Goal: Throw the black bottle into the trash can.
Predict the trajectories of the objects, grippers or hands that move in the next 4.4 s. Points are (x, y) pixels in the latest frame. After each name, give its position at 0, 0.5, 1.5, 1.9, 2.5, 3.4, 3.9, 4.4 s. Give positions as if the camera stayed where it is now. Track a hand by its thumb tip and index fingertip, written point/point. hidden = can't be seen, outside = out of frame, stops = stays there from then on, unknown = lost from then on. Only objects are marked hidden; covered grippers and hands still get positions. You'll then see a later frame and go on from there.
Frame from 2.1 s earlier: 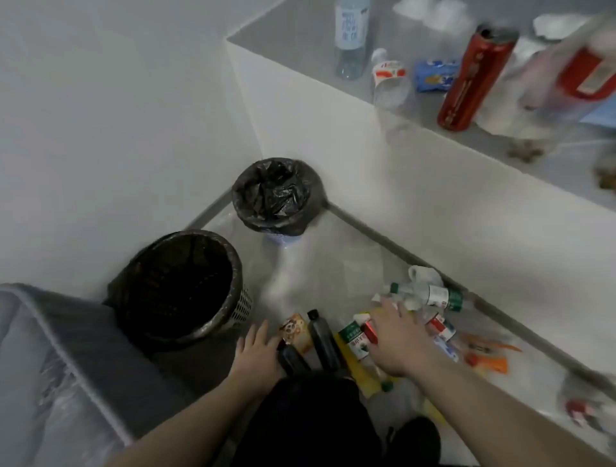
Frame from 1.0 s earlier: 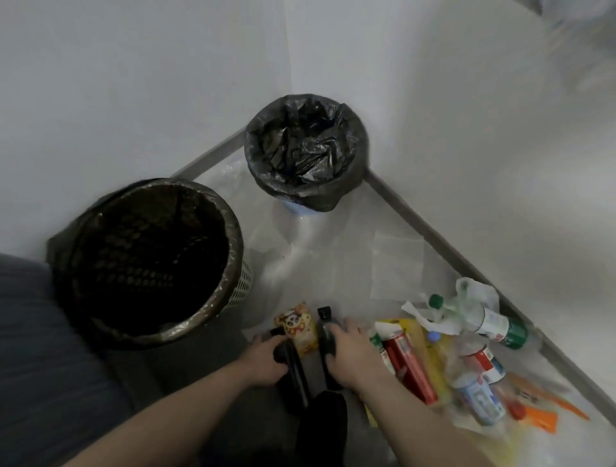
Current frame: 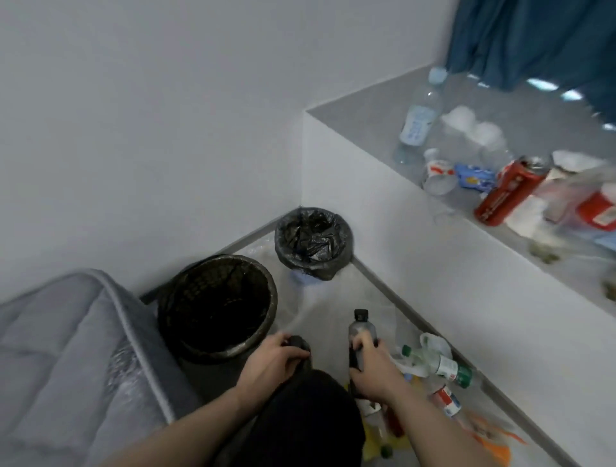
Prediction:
black bottle: (299, 350) (272, 349) (205, 294) hidden hidden (225, 299) stops
black bottle: (361, 345) (381, 322) (269, 298) (267, 287) (265, 283) (228, 296) (238, 307) (241, 303)
left hand: (305, 360)/(311, 355) (262, 307)/(236, 328) (198, 297)/(205, 292) (218, 299)/(225, 290) (222, 313)/(230, 297) (125, 293)/(130, 290) (128, 295)/(130, 293) (128, 294)/(130, 297)
right hand: (348, 370)/(355, 351) (361, 344)/(389, 292) (256, 301)/(272, 274) (257, 295)/(272, 270) (255, 292)/(270, 265) (223, 306)/(235, 286) (239, 311)/(240, 298) (243, 305)/(244, 294)

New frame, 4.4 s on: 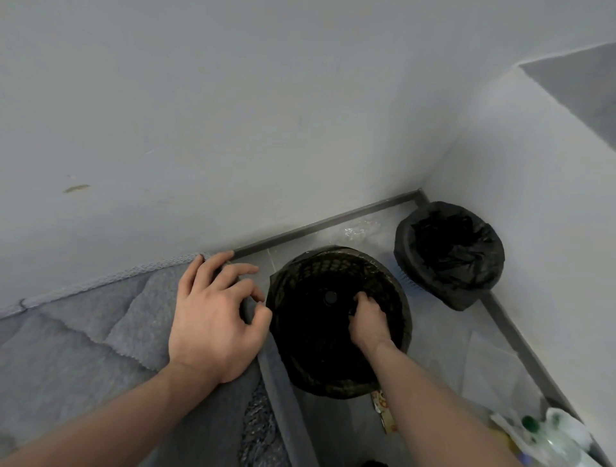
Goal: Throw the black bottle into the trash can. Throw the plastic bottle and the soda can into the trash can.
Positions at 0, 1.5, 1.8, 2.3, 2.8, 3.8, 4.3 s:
left hand: (262, 307)/(260, 309) outside outside outside outside outside outside
right hand: (355, 317)/(355, 301) outside outside outside outside outside outside

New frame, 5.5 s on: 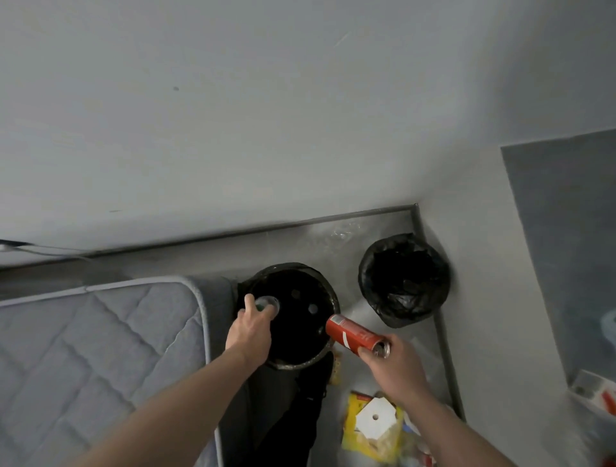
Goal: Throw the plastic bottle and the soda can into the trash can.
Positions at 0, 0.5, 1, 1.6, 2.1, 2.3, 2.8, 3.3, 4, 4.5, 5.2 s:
clear bottle with green label and green cap: (266, 308) (274, 293) (285, 306) (292, 310) (290, 310) (290, 309) (290, 312) (291, 312) hidden hidden (271, 302)
red soda can: (357, 337) (356, 319) (378, 320) (340, 326) (333, 311) (329, 309) (331, 320) (327, 325) (305, 321) (303, 323) (297, 329)
left hand: (254, 334)/(269, 313) (273, 319)/(277, 305) (282, 315)/(288, 299) (278, 346)/(283, 335) (306, 337)/(308, 331) (312, 329)/(315, 330) (294, 341)/(295, 330) (322, 331)/(324, 332) (272, 316)/(280, 298) (270, 317)/(280, 287) (260, 331)/(269, 299)
right hand: (358, 350)/(373, 342) (358, 328)/(371, 318) (380, 330)/(395, 318) (342, 336)/(355, 319) (331, 324)/(338, 303) (326, 322)/(333, 300) (328, 330)/(335, 308) (326, 338)/(334, 318) (304, 329)/(304, 305) (312, 325)/(303, 307) (309, 359)/(300, 339)

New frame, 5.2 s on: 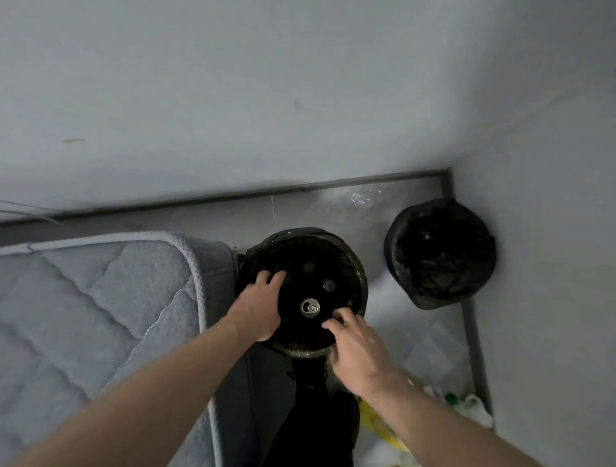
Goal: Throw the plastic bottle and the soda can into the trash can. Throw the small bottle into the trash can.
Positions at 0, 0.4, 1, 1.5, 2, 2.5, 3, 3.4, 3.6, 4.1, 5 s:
left hand: (270, 309)/(282, 270) (302, 373)/(318, 327) outside outside outside outside outside outside outside unknown
right hand: (334, 347)/(322, 320) (442, 465)/(444, 411) outside outside outside outside outside outside outside unknown

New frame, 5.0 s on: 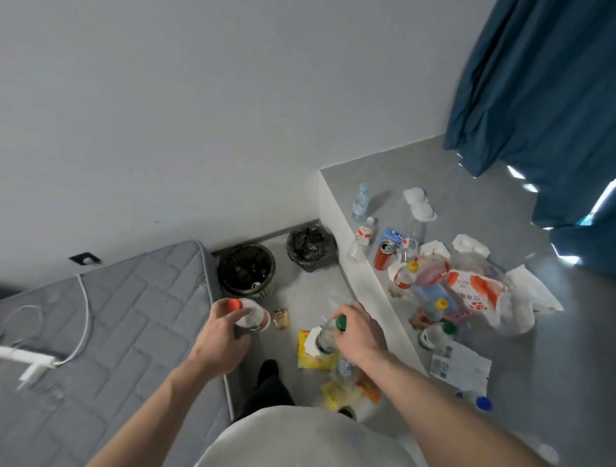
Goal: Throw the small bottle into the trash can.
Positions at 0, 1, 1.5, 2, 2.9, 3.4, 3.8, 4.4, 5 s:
small bottle with red cap and red label: (249, 314) (232, 234) (237, 258) (234, 272) (238, 275) (239, 272) (239, 271) hidden hidden
clear bottle with green label and green cap: (329, 335) (285, 250) (279, 252) (249, 258) (246, 278) (246, 278) (242, 280) stops
left hand: (244, 338)/(248, 311) (217, 227)/(228, 221) (228, 255)/(238, 249) (225, 269)/(233, 266) (231, 272)/(236, 270) (232, 273)/(237, 268) (232, 275)/(239, 266) (241, 274)/(245, 267) (239, 269)/(239, 266)
right hand: (338, 328)/(335, 319) (281, 230)/(283, 229) (273, 244)/(275, 238) (245, 257)/(246, 251) (244, 273)/(242, 268) (247, 272)/(245, 267) (244, 273)/(241, 268) (243, 274)/(256, 266) (274, 264)/(279, 258)

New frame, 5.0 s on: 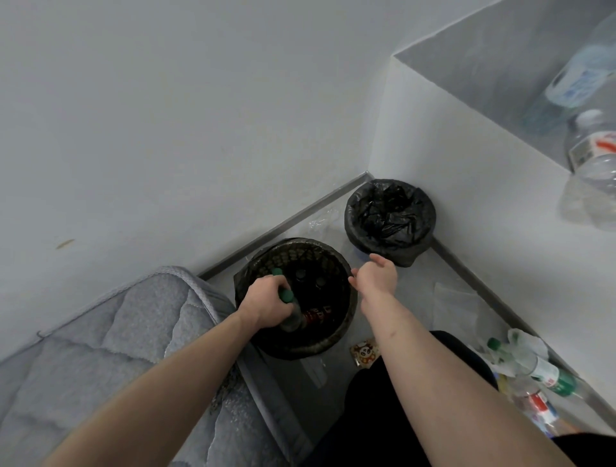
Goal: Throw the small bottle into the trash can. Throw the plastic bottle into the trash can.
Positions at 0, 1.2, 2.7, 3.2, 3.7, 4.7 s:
clear bottle with green label and green cap: (290, 312) (311, 301) hidden hidden hidden hidden
left hand: (292, 305)/(289, 297) (297, 292)/(292, 287) (376, 273)/(391, 248) (595, 356)/outside outside (504, 408)/(514, 391)
right hand: (370, 274)/(373, 257) (351, 272)/(352, 254) (554, 348)/(553, 306) outside outside (553, 423)/(557, 415)

